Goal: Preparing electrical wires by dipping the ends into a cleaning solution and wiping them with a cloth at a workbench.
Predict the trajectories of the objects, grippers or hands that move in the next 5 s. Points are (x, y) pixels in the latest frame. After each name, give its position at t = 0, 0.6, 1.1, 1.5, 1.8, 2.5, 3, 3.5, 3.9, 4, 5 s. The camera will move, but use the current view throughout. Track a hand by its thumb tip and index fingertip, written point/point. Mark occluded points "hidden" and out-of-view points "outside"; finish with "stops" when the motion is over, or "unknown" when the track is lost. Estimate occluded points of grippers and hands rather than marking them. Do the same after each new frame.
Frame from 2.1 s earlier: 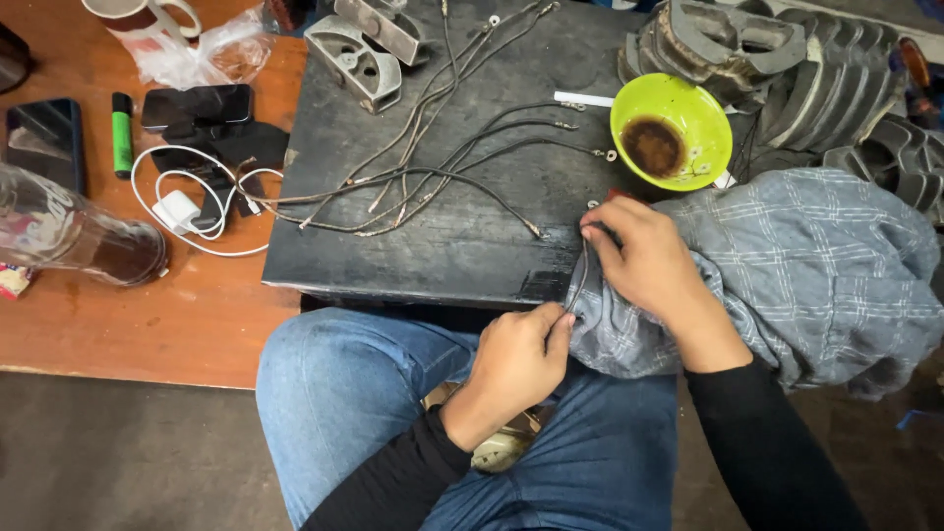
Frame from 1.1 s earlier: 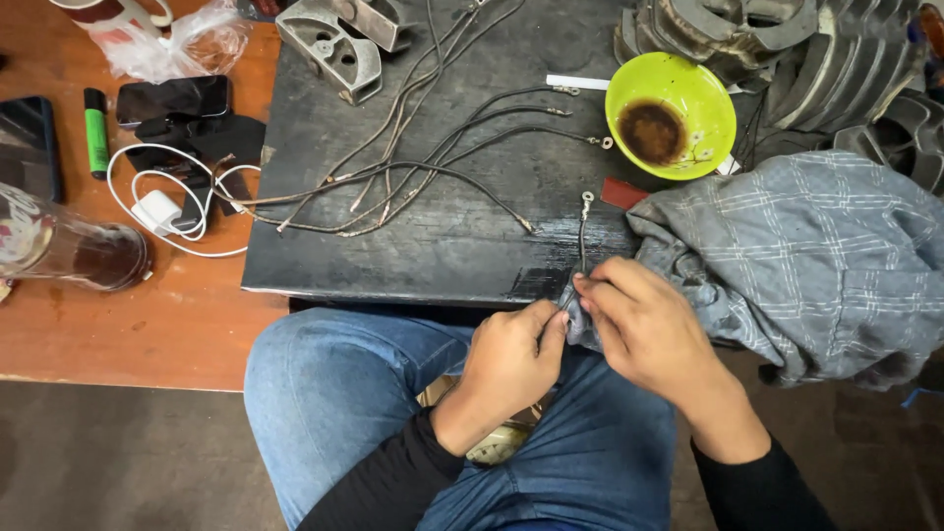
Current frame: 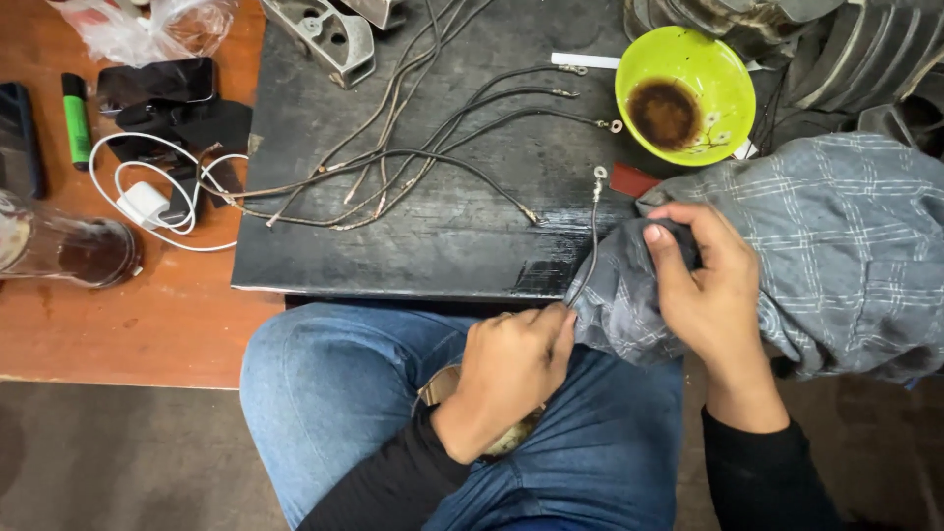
left hand: (571, 325)/(565, 322) (572, 318)/(554, 337) (554, 338)/(541, 348) (561, 339)/(543, 347) (569, 340)/(558, 346) (567, 315)/(545, 332) (571, 314)/(548, 342) stops
right hand: (655, 227)/(650, 216) (590, 239)/(592, 230) (591, 263)/(585, 256) (590, 274)/(589, 269) (577, 315)/(574, 306) (590, 246)/(587, 242) (581, 276)/(580, 273) (596, 277)/(601, 282) (593, 275)/(594, 273) stops

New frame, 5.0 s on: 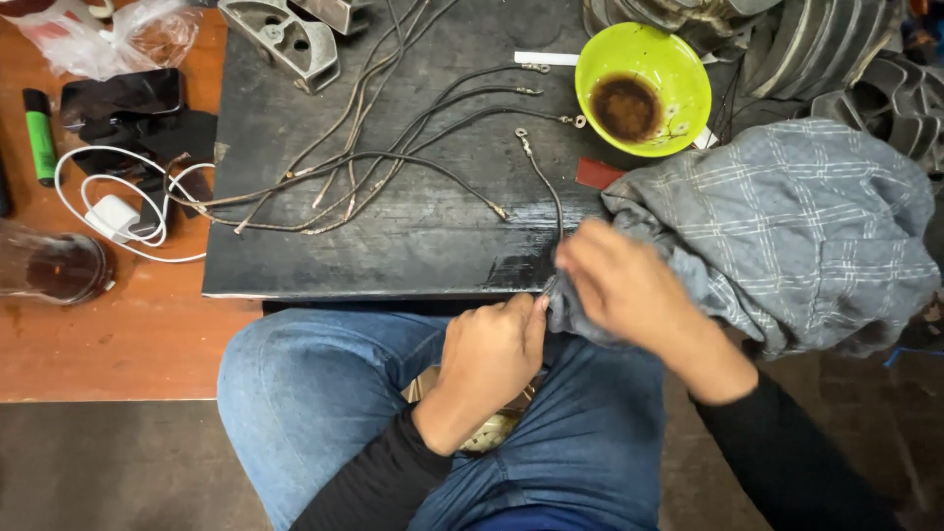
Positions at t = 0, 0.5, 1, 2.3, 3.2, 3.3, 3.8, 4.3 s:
grey plaid cloth: (770, 239) (774, 241) (773, 241) (769, 240) (755, 234) (751, 233) (754, 238) (739, 237)
left hand: (544, 307)/(522, 333) (545, 307)/(523, 334) (545, 308)/(523, 334) (545, 308)/(525, 335) (544, 310)/(523, 337) (544, 310)/(523, 335) (529, 308)/(545, 327) (526, 316)/(565, 306)
right hand: (564, 268)/(565, 269) (564, 263)/(560, 266) (563, 217)/(558, 217) (563, 248)/(557, 250) (550, 273)/(541, 273) (548, 288)/(536, 287) (560, 232)/(551, 229) (835, 201)/(814, 204)

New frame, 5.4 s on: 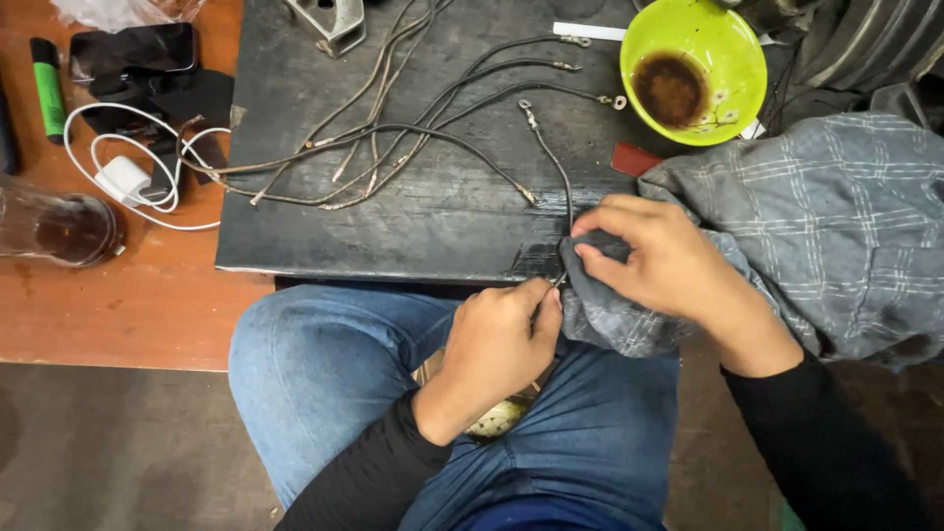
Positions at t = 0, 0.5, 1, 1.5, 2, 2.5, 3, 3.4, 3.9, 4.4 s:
black wire with ring terminal: (562, 276) (558, 283) (556, 280) (559, 263) (565, 245) (566, 260) (568, 263) (569, 256) (570, 253) (555, 273)
right hand: (582, 254)/(574, 237) (576, 251)/(566, 242) (576, 254)/(567, 246) (565, 266)/(561, 263) (568, 257)/(568, 246) (566, 273)/(566, 257) (579, 239)/(574, 235) (572, 277)/(564, 270) (572, 275)/(562, 270) (560, 181)/(559, 182)

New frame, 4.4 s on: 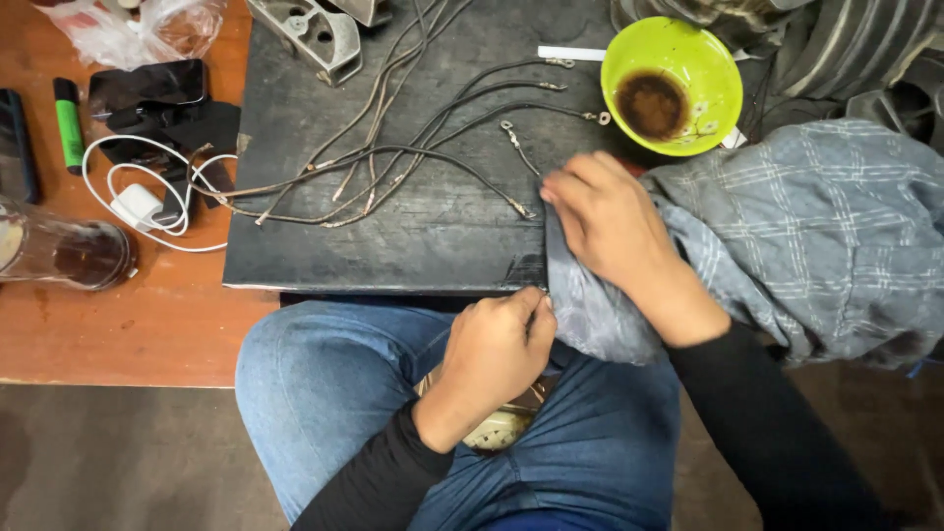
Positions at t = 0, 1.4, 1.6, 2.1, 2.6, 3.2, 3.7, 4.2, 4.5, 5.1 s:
black wire with ring terminal: (547, 280) (555, 278) (548, 279) (561, 271) (610, 268) (707, 242) (552, 252) (534, 265) (534, 270) (537, 275)
grey plaid cloth: (786, 246) (783, 242) (781, 244) (787, 240) (802, 242) (853, 295) (905, 256) (829, 255) (787, 243) (794, 248)
left hand: (543, 307)/(540, 318) (545, 307)/(539, 320) (544, 307)/(540, 318) (544, 306)/(541, 317) (564, 316)/(573, 315) (640, 326)/(646, 305) (527, 297)/(527, 277) (525, 310)/(519, 315) (526, 304)/(522, 311) (531, 305)/(527, 316)
right hand: (548, 192)/(546, 193) (558, 214)/(565, 216) (552, 179)/(557, 180) (564, 261)/(563, 259) (682, 304)/(670, 295) (757, 334)/(743, 321) (795, 326)/(780, 313) (589, 248)/(592, 246) (567, 244)/(571, 247) (561, 264)/(557, 264)

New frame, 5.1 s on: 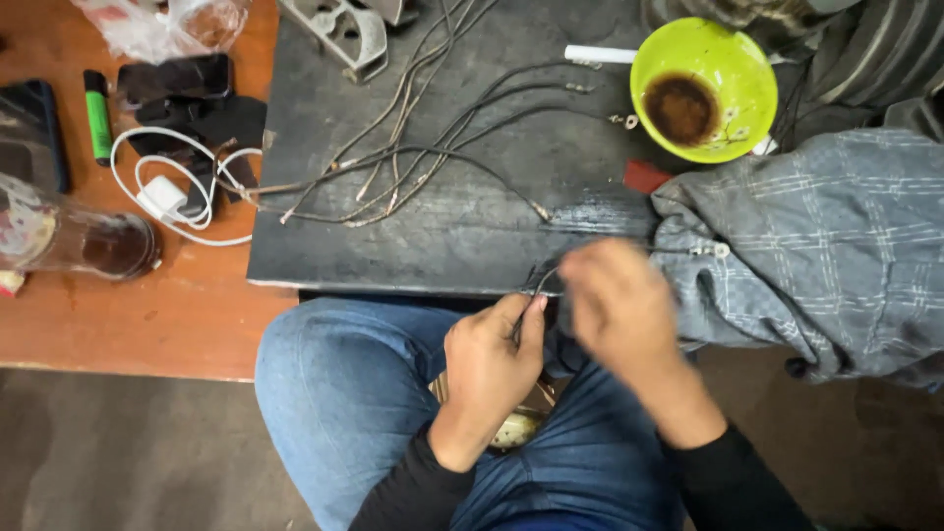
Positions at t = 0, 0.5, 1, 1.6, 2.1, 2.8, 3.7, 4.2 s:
grey plaid cloth: (804, 257) (805, 253) (803, 254) (802, 255) (812, 257) (830, 262) (838, 259) (851, 264)
left hand: (540, 305)/(536, 315) (540, 307)/(535, 315) (541, 308)/(534, 316) (541, 310)/(531, 328) (540, 309)/(531, 326) (541, 310)/(533, 318) (540, 309)/(536, 320) (551, 322)/(550, 348)
right hand: (571, 266)/(566, 266) (559, 274)/(561, 270) (553, 274)/(551, 277) (546, 281)/(543, 281) (556, 273)/(549, 278) (566, 265)/(565, 265) (613, 258)/(611, 255) (581, 275)/(573, 275)

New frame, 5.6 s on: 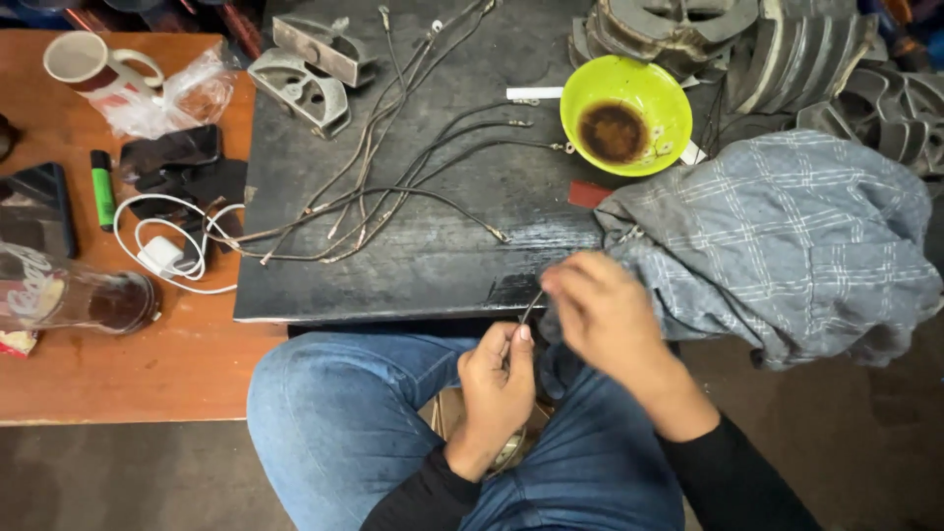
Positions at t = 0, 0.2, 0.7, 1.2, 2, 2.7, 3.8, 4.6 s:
grey plaid cloth: (770, 248) (771, 249) (765, 242) (741, 246) (728, 245) (739, 248) (746, 247) (730, 246)
left hand: (523, 331)/(527, 348) (532, 349)/(534, 364) (512, 324)/(531, 351) (522, 322)/(527, 343) (518, 320)/(524, 340) (519, 319)/(523, 343) (519, 320)/(524, 339) (536, 336)/(515, 360)
right hand: (564, 281)/(553, 276) (583, 257)/(577, 254) (574, 273)/(568, 273) (533, 246)/(530, 241) (521, 267)/(519, 264) (540, 272)/(527, 268) (525, 294)/(522, 293) (543, 251)/(542, 244)

